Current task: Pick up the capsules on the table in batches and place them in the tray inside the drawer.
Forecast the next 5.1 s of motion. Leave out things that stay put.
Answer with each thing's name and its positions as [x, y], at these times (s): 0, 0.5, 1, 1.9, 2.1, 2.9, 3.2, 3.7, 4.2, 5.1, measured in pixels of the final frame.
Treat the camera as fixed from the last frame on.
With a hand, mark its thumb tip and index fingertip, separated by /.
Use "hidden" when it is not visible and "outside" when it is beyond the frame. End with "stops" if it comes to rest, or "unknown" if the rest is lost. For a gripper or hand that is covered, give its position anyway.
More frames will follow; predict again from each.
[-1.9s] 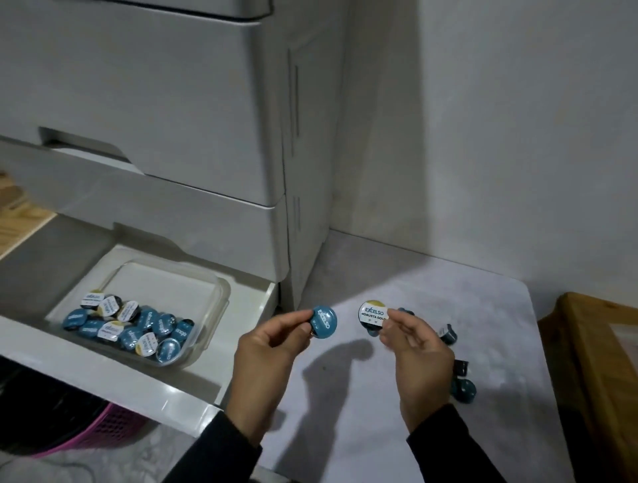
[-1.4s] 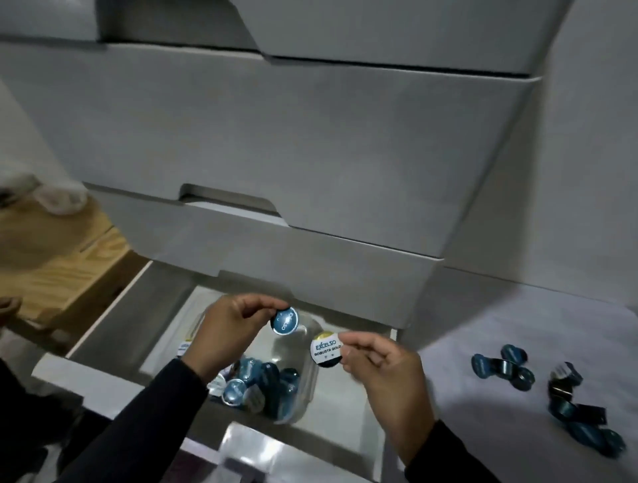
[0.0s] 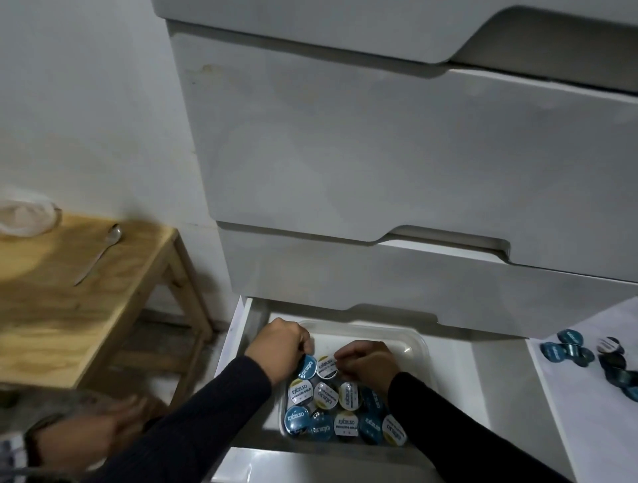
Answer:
blue coffee capsule: [307, 367] [299, 365] [290, 363] stops
blue coffee capsule: [552, 352] [552, 352] [552, 352] [552, 352] [553, 350] [555, 357] [595, 354] [591, 378] [375, 366] [349, 374]
white-lidded coffee capsule: [570, 351] [570, 351] [570, 351] [570, 351] [570, 349] [569, 366] [613, 352] [636, 366] [415, 377] [370, 375]
left hand: [303, 346]/[313, 350] [321, 354]/[325, 344] [389, 405]/[381, 361] [589, 358]/[576, 358] [568, 357]/[566, 340] [555, 353]/[568, 347] [587, 350]/[611, 346] [580, 365]/[602, 361] [371, 352]/[382, 354] [341, 361]/[351, 362]
right hand: [337, 367]/[334, 361] [336, 360]/[338, 347] [424, 389]/[424, 370] [605, 361]/[588, 352] [580, 352]/[568, 335] [581, 363]/[572, 360] [622, 353]/[620, 346] outside [419, 364]/[419, 369] [380, 372]/[379, 367]

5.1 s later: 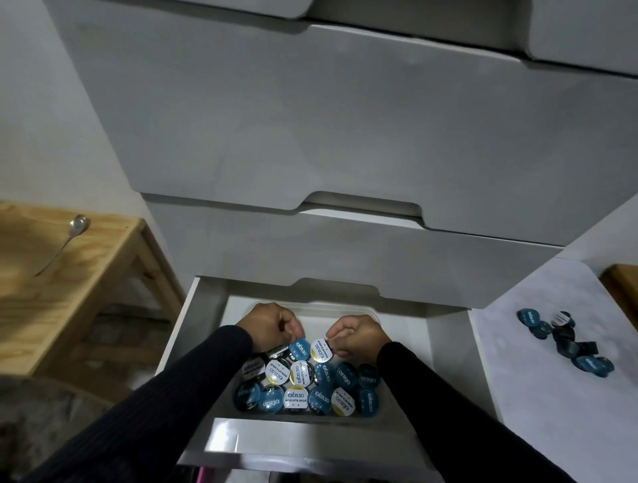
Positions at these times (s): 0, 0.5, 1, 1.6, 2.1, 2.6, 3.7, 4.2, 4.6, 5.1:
blue coffee capsule: [586, 364] [586, 364] [586, 364] [590, 365] [594, 366] [587, 373] [594, 381] [601, 349] [444, 346] [344, 342]
blue coffee capsule: [602, 367] [602, 367] [602, 367] [603, 366] [604, 366] [602, 377] [596, 378] [602, 339] [484, 339] [368, 350]
left hand: [293, 338]/[302, 338] [307, 336]/[306, 317] [375, 356]/[360, 308] [596, 408]/[576, 376] [611, 363]/[605, 349] [593, 366]/[599, 362] [589, 376]/[610, 376] [598, 347]/[617, 341] [441, 339]/[457, 334] [338, 332]/[347, 331]
right hand: [331, 348]/[330, 342] [334, 339]/[335, 331] [389, 359]/[387, 343] [626, 383]/[617, 364] [612, 367]/[603, 355] [614, 373]/[606, 372] [617, 377]/[608, 375] [623, 337]/[619, 332] [498, 328]/[491, 326] [375, 337]/[371, 346]

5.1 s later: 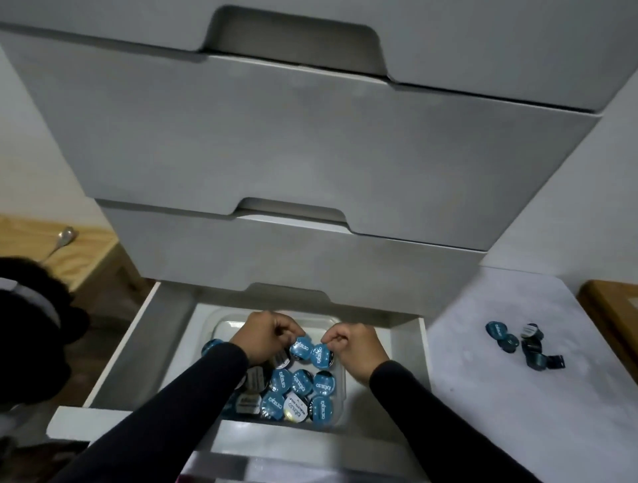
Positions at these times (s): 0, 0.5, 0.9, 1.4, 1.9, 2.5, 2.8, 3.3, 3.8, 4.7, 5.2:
blue coffee capsule: [508, 343] [508, 343] [508, 343] [508, 343] [508, 343] [508, 343] [508, 343] [508, 348] [508, 354] [500, 373] [495, 333]
blue coffee capsule: [536, 361] [536, 361] [536, 361] [536, 361] [536, 361] [536, 361] [536, 361] [536, 358] [533, 363] [532, 363] [519, 330]
left hand: [294, 338]/[303, 337] [294, 339]/[304, 341] [295, 345]/[306, 344] [296, 341]/[305, 339] [361, 354]/[355, 318] [531, 370]/[519, 345] [522, 352]/[515, 343] [534, 338]/[526, 345] [521, 356]/[519, 344] [501, 376]/[508, 369] [501, 340]/[503, 329]
right hand: [329, 343]/[322, 351] [331, 339]/[318, 343] [327, 342]/[316, 346] [318, 343]/[318, 330] [372, 370]/[374, 346] [540, 382]/[536, 368] [547, 368]/[543, 360] [546, 362]/[539, 351] [540, 374]/[534, 363] [538, 365]/[542, 362] [531, 336]/[533, 330]

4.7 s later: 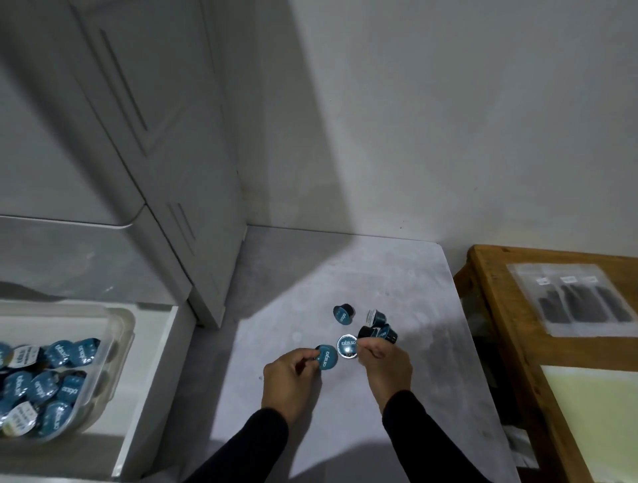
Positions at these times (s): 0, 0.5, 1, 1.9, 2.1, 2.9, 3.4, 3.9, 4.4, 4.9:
blue coffee capsule: [325, 357] [283, 318] [29, 322] outside outside outside stops
blue coffee capsule: [348, 346] [308, 313] [91, 327] [3, 323] [9, 322] outside stops
left hand: [314, 362]/[322, 353] [272, 329]/[269, 316] outside outside outside outside outside outside [223, 380]/[226, 344] [333, 318]/[347, 304]
right hand: [356, 348]/[351, 346] [319, 320]/[316, 314] [104, 331]/[95, 323] [8, 325]/outside [15, 323]/[4, 319] outside outside outside [236, 353]/[260, 322] [379, 337]/[382, 328]

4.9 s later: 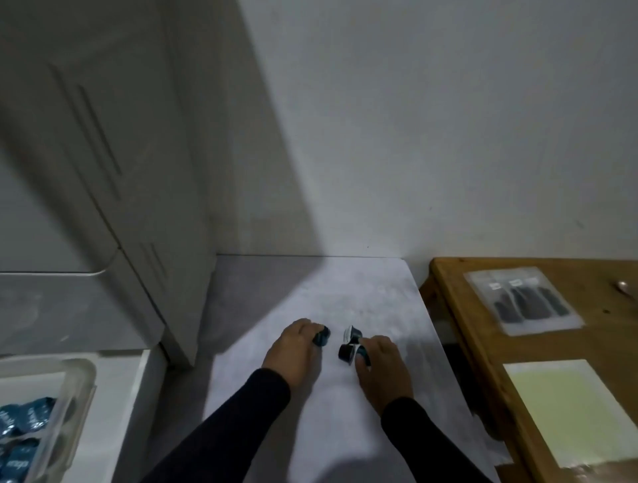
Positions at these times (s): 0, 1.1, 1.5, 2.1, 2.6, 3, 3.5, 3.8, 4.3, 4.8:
blue coffee capsule: [321, 337] [315, 342] [197, 364] outside outside outside outside outside outside hidden
blue coffee capsule: [362, 354] [353, 349] [244, 350] outside outside outside outside outside outside hidden
left hand: [313, 342]/[325, 326] [303, 345]/[307, 331] [167, 378]/[171, 358] outside outside outside outside outside [37, 434]/[47, 376] [314, 375]/[313, 347]
right hand: [359, 356]/[361, 346] [365, 356]/[361, 346] [257, 361]/[246, 351] outside outside [2, 384]/outside outside outside [63, 433]/[108, 393] [341, 367]/[349, 347]

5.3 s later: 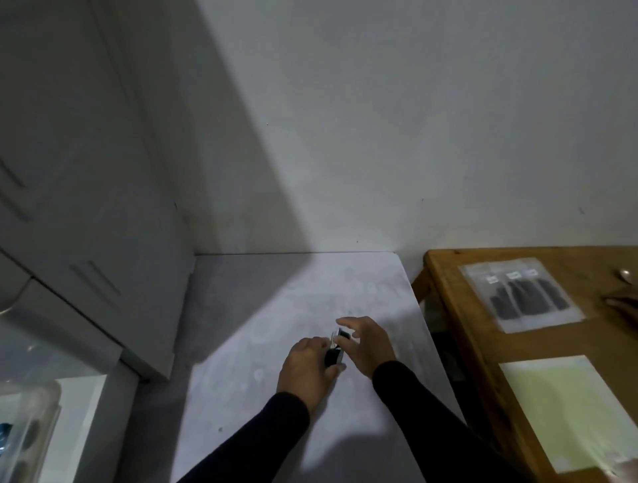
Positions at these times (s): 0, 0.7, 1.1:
blue coffee capsule: [332, 357] [338, 361] [318, 352]
left hand: [344, 360]/[333, 345] [328, 357]/[338, 360] [308, 354]/[314, 349]
right hand: [336, 336]/[337, 322] [355, 346]/[350, 340] [351, 349]/[344, 339]

